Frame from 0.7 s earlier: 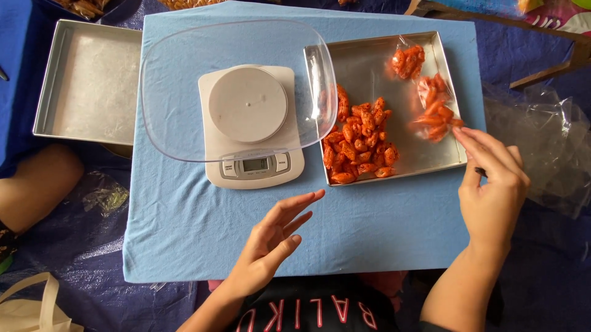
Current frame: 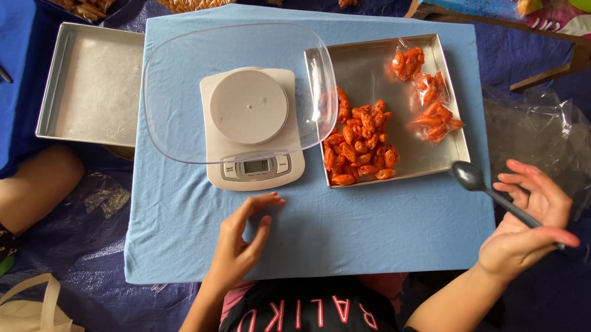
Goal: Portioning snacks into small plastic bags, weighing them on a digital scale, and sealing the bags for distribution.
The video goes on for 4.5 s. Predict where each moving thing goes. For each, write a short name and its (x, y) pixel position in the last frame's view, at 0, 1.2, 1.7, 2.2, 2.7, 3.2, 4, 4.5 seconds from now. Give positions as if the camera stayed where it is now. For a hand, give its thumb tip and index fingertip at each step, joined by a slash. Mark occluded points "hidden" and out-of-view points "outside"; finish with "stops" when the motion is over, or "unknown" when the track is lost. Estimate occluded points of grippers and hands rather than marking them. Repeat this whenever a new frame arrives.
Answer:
black plastic spoon: (501, 200) (417, 166) stops
left hand: (267, 217)/(280, 202) (269, 279)/(315, 227) (160, 162)/(165, 164) (170, 46)/(151, 48) (170, 44)/(156, 56) stops
right hand: (571, 242)/(531, 173) (454, 196)/(464, 168) (496, 119)/(508, 98) (474, 64)/(480, 64) (462, 66)/(473, 90) (468, 62)/(474, 97) (467, 62)/(467, 91) (467, 62)/(466, 87)

